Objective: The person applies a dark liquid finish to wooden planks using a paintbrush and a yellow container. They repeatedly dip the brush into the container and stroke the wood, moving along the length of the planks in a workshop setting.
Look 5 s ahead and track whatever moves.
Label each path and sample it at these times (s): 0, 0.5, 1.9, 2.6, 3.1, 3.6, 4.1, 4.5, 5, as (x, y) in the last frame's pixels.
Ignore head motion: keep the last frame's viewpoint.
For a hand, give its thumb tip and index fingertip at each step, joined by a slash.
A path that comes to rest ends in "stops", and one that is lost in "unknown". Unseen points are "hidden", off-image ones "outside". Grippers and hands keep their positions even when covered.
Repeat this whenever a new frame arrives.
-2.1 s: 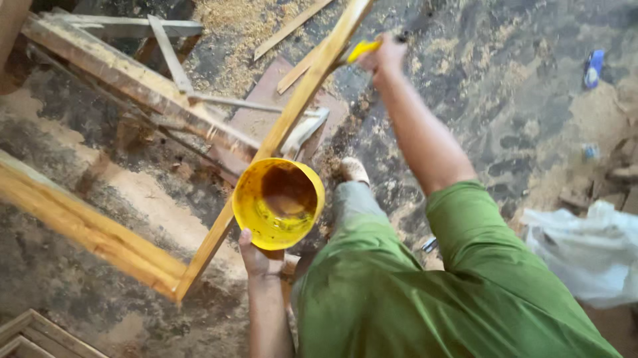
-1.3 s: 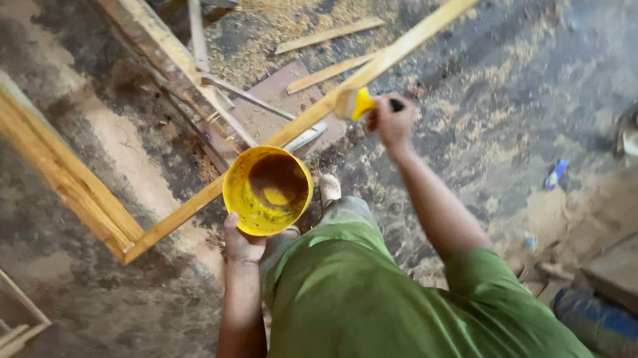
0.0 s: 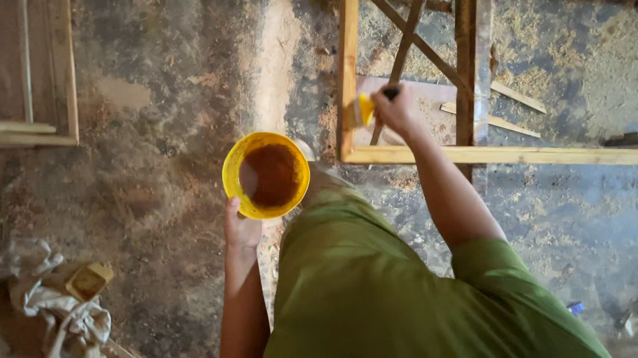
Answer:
yellow plastic container: (266, 175) (201, 18) outside outside outside outside outside outside outside
yellow paintbrush with black tip: (368, 106) outside outside outside outside outside outside outside outside
left hand: (235, 198)/(242, 172) (157, 18)/(172, 2) outside outside outside outside outside outside outside
right hand: (373, 93)/(374, 104) outside outside outside outside outside outside outside outside

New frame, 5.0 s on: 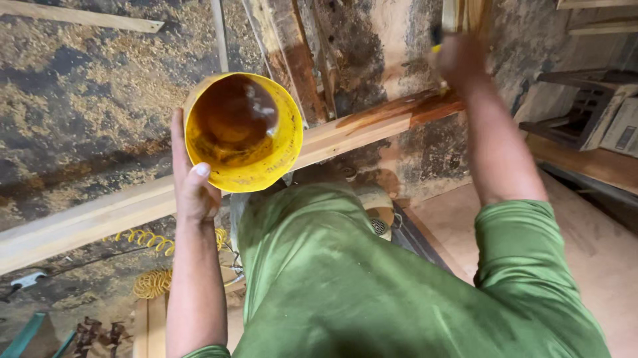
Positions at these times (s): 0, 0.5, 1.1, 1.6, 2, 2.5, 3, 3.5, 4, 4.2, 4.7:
yellow plastic container: (243, 132) (285, 125) (326, 123) (322, 114) (328, 124) (331, 152) (230, 183) (200, 184) (242, 189) (256, 185) (260, 189)
yellow paintbrush with black tip: (438, 50) (397, 75) (416, 47) (412, 50) (418, 81) (449, 61) (286, 110) (383, 134) (470, 145) (438, 136) (504, 122)
left hand: (207, 166)/(179, 108) (260, 155)/(227, 101) (305, 144)/(267, 94) (301, 140)/(262, 87) (306, 150)/(286, 99) (309, 189)/(290, 135) (202, 227)/(204, 172) (149, 223)/(147, 149) (204, 226)/(205, 159) (220, 225)/(227, 168) (227, 228)/(229, 175)
right hand: (428, 51)/(439, 55) (388, 63)/(397, 67) (421, 63)/(424, 57) (408, 61)/(416, 65) (410, 62)/(416, 65) (441, 57)/(449, 52) (313, 105)/(315, 102) (385, 119)/(375, 127) (470, 144)/(474, 145) (430, 147)/(433, 142) (507, 118)/(513, 118)

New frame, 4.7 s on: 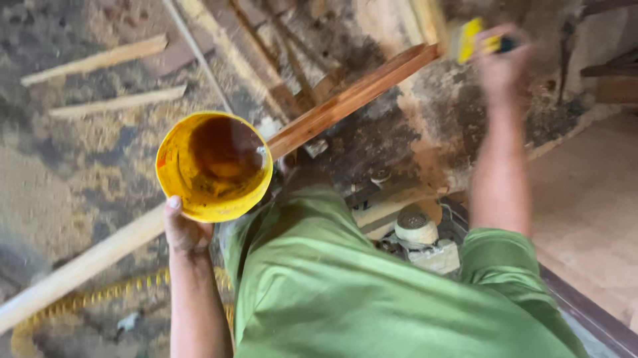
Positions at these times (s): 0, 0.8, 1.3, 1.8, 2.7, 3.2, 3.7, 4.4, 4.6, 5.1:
yellow plastic container: (214, 166) (131, 205) (112, 212) (121, 199) (114, 169) (93, 174) (56, 183) (55, 201) (10, 219) outside
yellow paintbrush with black tip: (477, 43) (322, 134) (196, 204) (141, 195) (274, 124) (278, 112) (311, 96) (179, 159) (192, 167) (188, 169)
left hand: (178, 199)/(188, 160) (86, 248)/(103, 197) (61, 247)/(70, 193) (104, 223)/(73, 183) (78, 202)/(75, 172) (51, 209)/(70, 171) (5, 218)/(38, 177) (5, 243)/(43, 199) outside outside
right hand: (478, 36)/(484, 33) (320, 134)/(324, 133) (197, 203)/(203, 204) (136, 190)/(142, 188) (273, 100)/(279, 97) (277, 116)/(281, 111) (298, 84)/(305, 75) (168, 156)/(176, 146) (197, 137)/(208, 132) (193, 164)/(202, 153)

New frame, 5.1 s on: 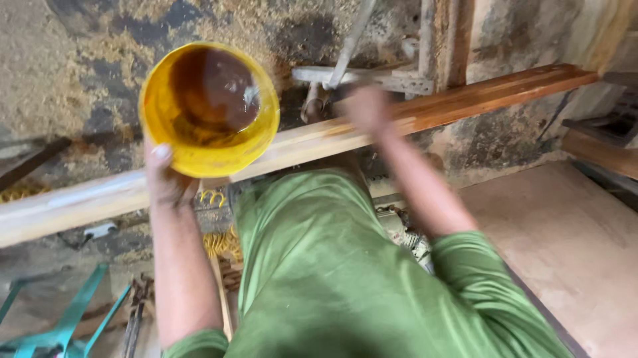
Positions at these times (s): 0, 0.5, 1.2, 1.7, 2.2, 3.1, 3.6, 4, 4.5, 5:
yellow plastic container: (209, 109) (167, 120) (214, 106) (267, 127) (267, 144) (198, 175) (147, 171) (125, 145) (98, 151) (44, 180)
yellow paintbrush with black tip: (347, 99) (449, 94) (476, 101) (378, 164) (377, 166) (252, 194) (250, 164) (285, 125) (299, 107) (317, 99)
left hand: (165, 150)/(168, 94) (122, 159)/(140, 100) (177, 149)/(192, 98) (240, 169)/(241, 113) (238, 185)/(235, 124) (178, 201)/(130, 135) (129, 199)/(88, 134) (89, 184)/(55, 127) (55, 204)/(61, 148) (4, 239)/(18, 177)
right hand: (361, 97)/(370, 89) (441, 76)/(444, 79) (478, 87)/(477, 97) (383, 174)/(386, 173) (372, 174)/(375, 178) (264, 194)/(270, 193) (264, 154)/(268, 159) (291, 107)/(300, 109) (296, 96)/(307, 98) (300, 79)/(304, 85)

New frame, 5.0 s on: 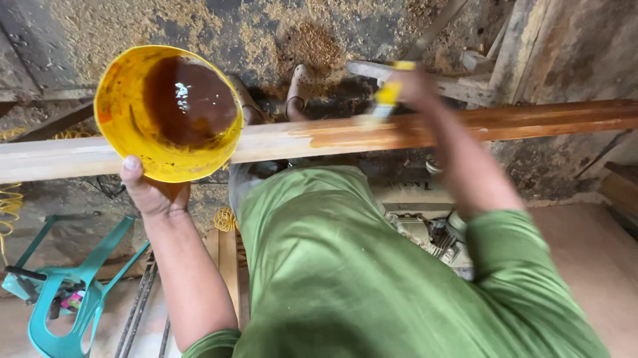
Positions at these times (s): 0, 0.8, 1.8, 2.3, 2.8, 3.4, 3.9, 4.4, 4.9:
yellow plastic container: (168, 113) (88, 93) (54, 87) (104, 94) (225, 117) (265, 155) (258, 160) (184, 159) (54, 151)
yellow paintbrush with black tip: (391, 89) (326, 108) (406, 122) (312, 134) (339, 162) (497, 147) (561, 128) (309, 142) (354, 170)
left hand: (136, 158)/(144, 107) (21, 125)/(29, 60) outside/(6, 50) (34, 118)/(67, 45) (178, 148)/(195, 84) (224, 184)/(233, 115) (219, 194)/(227, 127) (138, 201)/(147, 142) outside/(21, 111)
right hand: (380, 67)/(382, 73) (337, 82)/(338, 77) (407, 100)/(413, 106) (327, 114)/(327, 126) (329, 175)/(332, 181) (490, 156)/(485, 150) (551, 130)/(564, 117) (303, 145)/(310, 138) (366, 167)/(364, 164)

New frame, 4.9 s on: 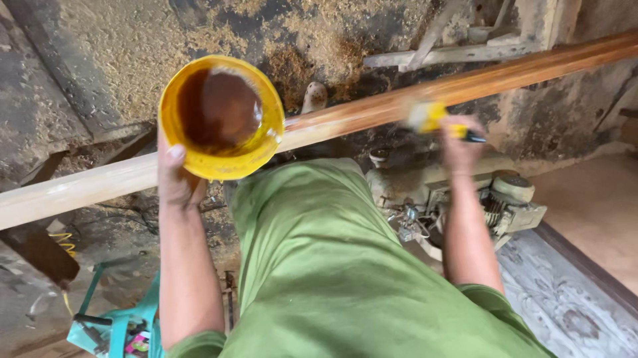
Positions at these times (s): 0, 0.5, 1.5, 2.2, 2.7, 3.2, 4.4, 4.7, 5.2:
yellow plastic container: (221, 117) (195, 117) (203, 128) (134, 104) (111, 115) outside (93, 89) (144, 73) (193, 75)
yellow paintbrush with black tip: (439, 120) (280, 169) (241, 129) (294, 106) (377, 87) (233, 119) (390, 69) (303, 110) (397, 84)
left hand: (186, 149)/(183, 90) (156, 141)/(136, 81) (199, 148)/(138, 96) (97, 141)/(91, 89) (63, 153)/(71, 110) outside (21, 100)/(69, 54) (78, 81)/(115, 40) (137, 78)/(161, 37)
right hand: (451, 114)/(448, 111) (286, 175)/(288, 174) (239, 118)/(248, 119) (303, 86)/(309, 94) (363, 76)/(372, 80) (236, 102)/(238, 94) (385, 54)/(388, 53) (312, 91)/(322, 98) (397, 75)/(398, 67)

